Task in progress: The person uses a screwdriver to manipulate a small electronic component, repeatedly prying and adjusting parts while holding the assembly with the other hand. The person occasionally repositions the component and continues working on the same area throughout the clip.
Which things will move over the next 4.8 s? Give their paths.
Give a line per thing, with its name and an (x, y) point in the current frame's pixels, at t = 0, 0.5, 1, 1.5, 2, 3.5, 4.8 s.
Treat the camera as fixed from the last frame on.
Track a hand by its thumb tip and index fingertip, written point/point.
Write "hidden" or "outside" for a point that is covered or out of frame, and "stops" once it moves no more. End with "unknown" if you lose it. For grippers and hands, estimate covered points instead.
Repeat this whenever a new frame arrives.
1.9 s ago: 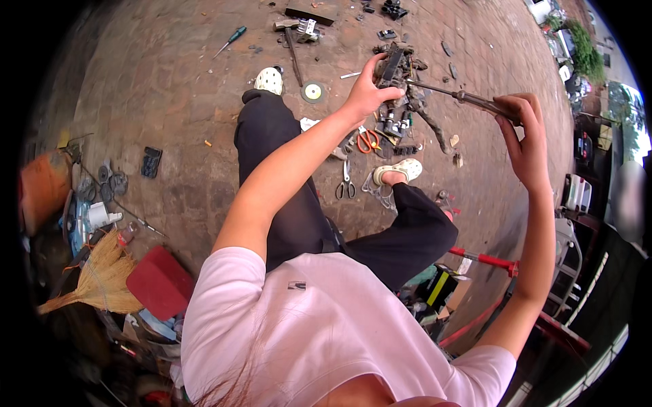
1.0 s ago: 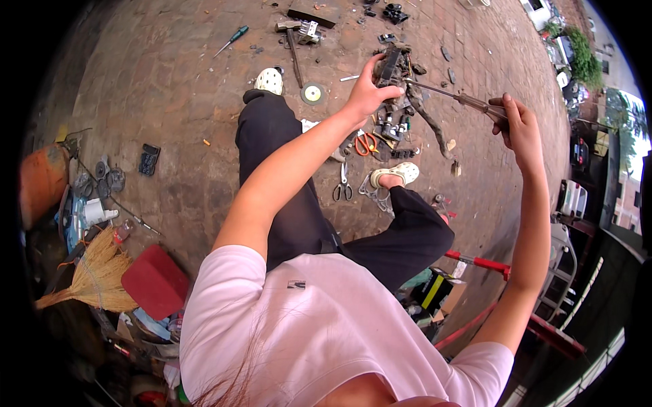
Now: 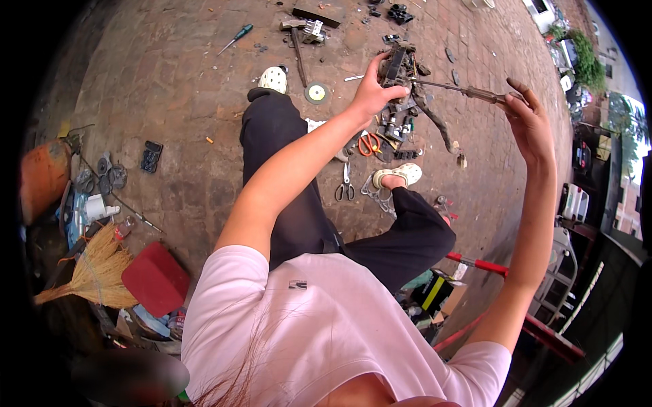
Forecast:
dirty black electrical assembly with wire harness: (399, 67) (394, 64) (390, 60) (393, 60) (387, 58) (405, 71) (406, 73)
long screwdriver with dark brown handle: (471, 92) (468, 88) (464, 89) (470, 80) (462, 80) (436, 69) (434, 67)
left hand: (406, 91)/(390, 56) (403, 86)/(386, 53) (401, 81)/(382, 50) (404, 83)/(384, 51) (399, 79)/(379, 49) (409, 98)/(394, 54) (410, 99)/(396, 56)
right hand: (513, 88)/(503, 84) (504, 90)/(500, 88) (497, 89)/(493, 99) (506, 94)/(505, 87) (499, 95)/(500, 87) (414, 91)/(414, 90) (417, 91)/(417, 89)

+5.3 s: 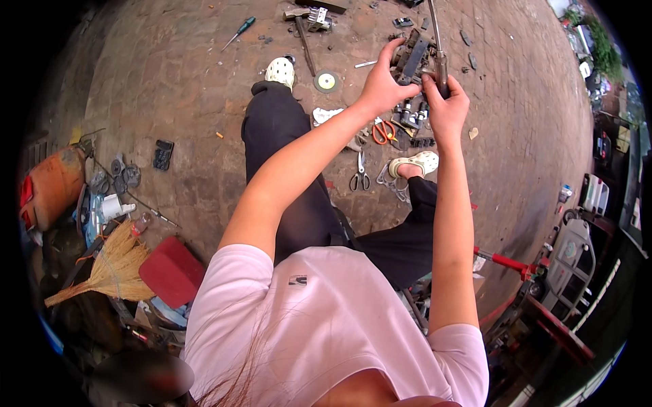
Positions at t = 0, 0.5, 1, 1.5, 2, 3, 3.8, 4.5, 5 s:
dirty black electrical assembly with wire harness: (414, 58) (396, 51) (344, 60) (368, 73) (401, 74) (410, 73) (419, 76) (416, 76) (410, 73)
long screwdriver with dark brown handle: (440, 51) (468, 91) (401, 166) (417, 176) (457, 161) (452, 157) (450, 155) (445, 156) (454, 147)
left hand: (419, 89)/(402, 43) (406, 78)/(378, 42) (361, 60)/(341, 50) (381, 80)/(358, 62) (405, 90)/(394, 65) (414, 99)/(403, 58) (415, 106)/(413, 58) (413, 106)/(409, 60) (412, 99)/(408, 60)
right hand: (424, 78)/(427, 77) (442, 104)/(441, 104) (386, 167)/(385, 172) (415, 174)/(407, 179) (469, 190)/(471, 182) (467, 178)/(467, 169) (476, 178)/(464, 165) (467, 183)/(457, 169) (478, 173)/(472, 149)

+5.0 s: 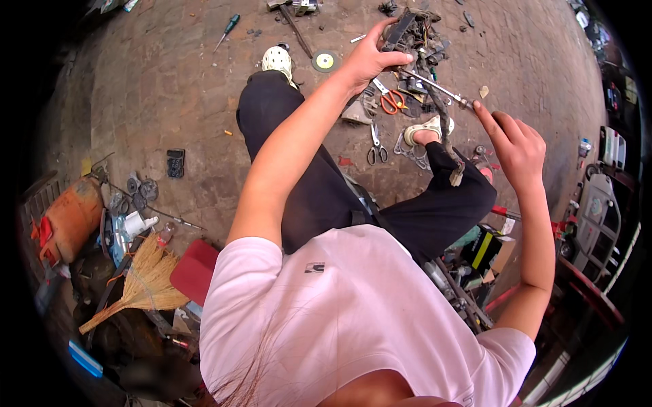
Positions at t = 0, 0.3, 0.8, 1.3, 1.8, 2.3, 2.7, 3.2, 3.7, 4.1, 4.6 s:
dirty black electrical assembly with wire harness: (404, 35) (407, 25) (403, 24) (405, 29) (402, 20) (398, 19) (390, 11) (386, 10) (390, 8) (388, 8) (384, 6)
long screwdriver with dark brown handle: (464, 102) (468, 102) (462, 97) (467, 94) (467, 90) (471, 78) (467, 68) (466, 67) (471, 62) stops
left hand: (411, 59)/(399, 22) (414, 53)/(397, 9) (412, 53)/(393, 9) (413, 57)/(396, 15) (414, 50)/(394, 7) (412, 48)/(391, 8) (407, 39)/(381, 1) (403, 35)/outside stops
right hand: (493, 126)/(482, 100) (497, 117)/(479, 110) (487, 108)/(476, 105) (493, 105)/(491, 89) (496, 105)/(490, 107) (502, 95)/(513, 88) (513, 77)/(510, 82) (521, 70)/(509, 79) (511, 86)/(510, 71) (512, 89)/(507, 72) (511, 83)/(510, 69)

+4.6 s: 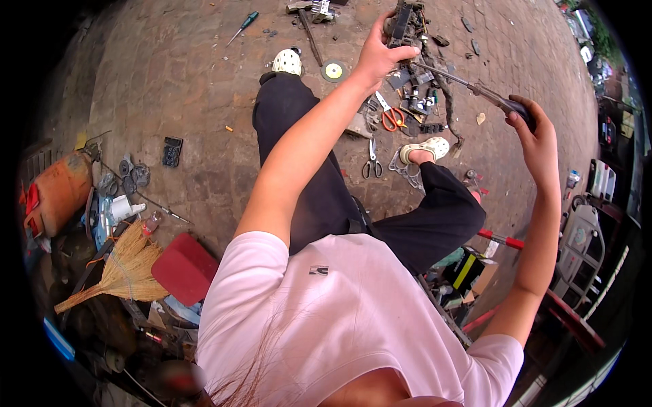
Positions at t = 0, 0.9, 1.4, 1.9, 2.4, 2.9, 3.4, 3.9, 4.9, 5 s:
dirty black electrical assembly with wire harness: (405, 26) (408, 26) (403, 23) (416, 31) (414, 32) (413, 31) (365, 34) (351, 43) (401, 57) (402, 58)
long screwdriver with dark brown handle: (475, 88) (479, 85) (477, 88) (458, 75) (462, 64) (455, 58) (454, 125) (401, 162) (467, 129) (463, 129)
left hand: (419, 54)/(396, 16) (422, 55)/(399, 15) (421, 51)/(392, 11) (429, 59)/(402, 13) (426, 59)/(400, 16) (426, 59)/(400, 15) (387, 38)/(356, 20) (367, 46)/(351, 38) (401, 62)/(397, 46) (404, 63)/(401, 48)
right hand: (513, 112)/(513, 99) (519, 100)/(520, 93) (446, 97)/(442, 104) (428, 68)/(427, 85) (424, 68)/(422, 70) (425, 68)/(422, 69) (429, 128)/(427, 130) (387, 160)/(384, 165) (485, 156)/(486, 149) (480, 152)/(482, 143)

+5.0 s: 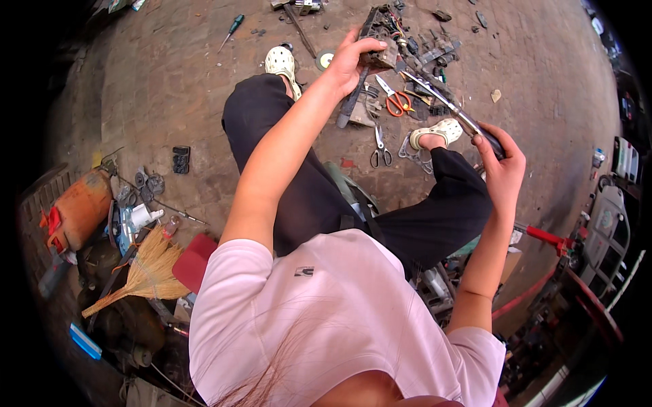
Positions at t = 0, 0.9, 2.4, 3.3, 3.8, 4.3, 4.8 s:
dirty black electrical assembly with wire harness: (381, 40) (389, 38) (417, 33) (401, 20) (399, 22) (394, 19) (395, 26)
long screwdriver with dark brown handle: (457, 112) (458, 109) (433, 130) (479, 112) (476, 112) (472, 106) (467, 102)
left hand: (382, 45)/(379, 29) (389, 51)/(383, 24) (413, 59)/(410, 16) (399, 46)/(392, 2) (400, 52)/(387, 2) (398, 42)/outside (398, 52)/(386, 3)
right hand: (480, 137)/(483, 126) (480, 133)/(481, 124) (461, 155)/(452, 135) (501, 147)/(498, 126) (503, 137)/(493, 126) (504, 130)/(489, 120) (493, 134)/(488, 102)

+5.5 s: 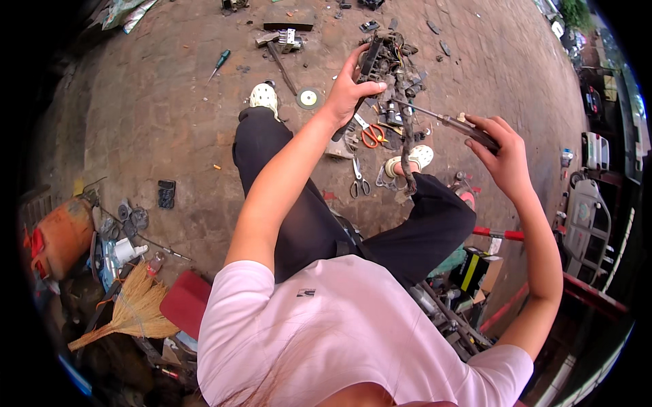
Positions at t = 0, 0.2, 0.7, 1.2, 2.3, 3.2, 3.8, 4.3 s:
dirty black electrical assembly with wire harness: (381, 64) (378, 58) (374, 52) (372, 52) (364, 49) (361, 45) (362, 44) (357, 48)
long screwdriver with dark brown handle: (446, 120) (445, 123) (445, 117) (447, 105) (446, 88) (448, 83) (450, 80) (441, 68)
left hand: (381, 85)/(370, 47) (380, 81)/(367, 42) (378, 75)/(364, 38) (376, 73)/(362, 38) (371, 70)/(356, 38) (370, 66)/(356, 35) (370, 65)/(355, 32) (368, 66)/(348, 35)
right hand: (475, 136)/(470, 121) (476, 129)/(466, 136) (478, 123)/(466, 125) (476, 120)/(473, 116) (487, 100)/(481, 90) (485, 97)/(484, 76) (501, 72)/(494, 60) (495, 41)/(474, 55)

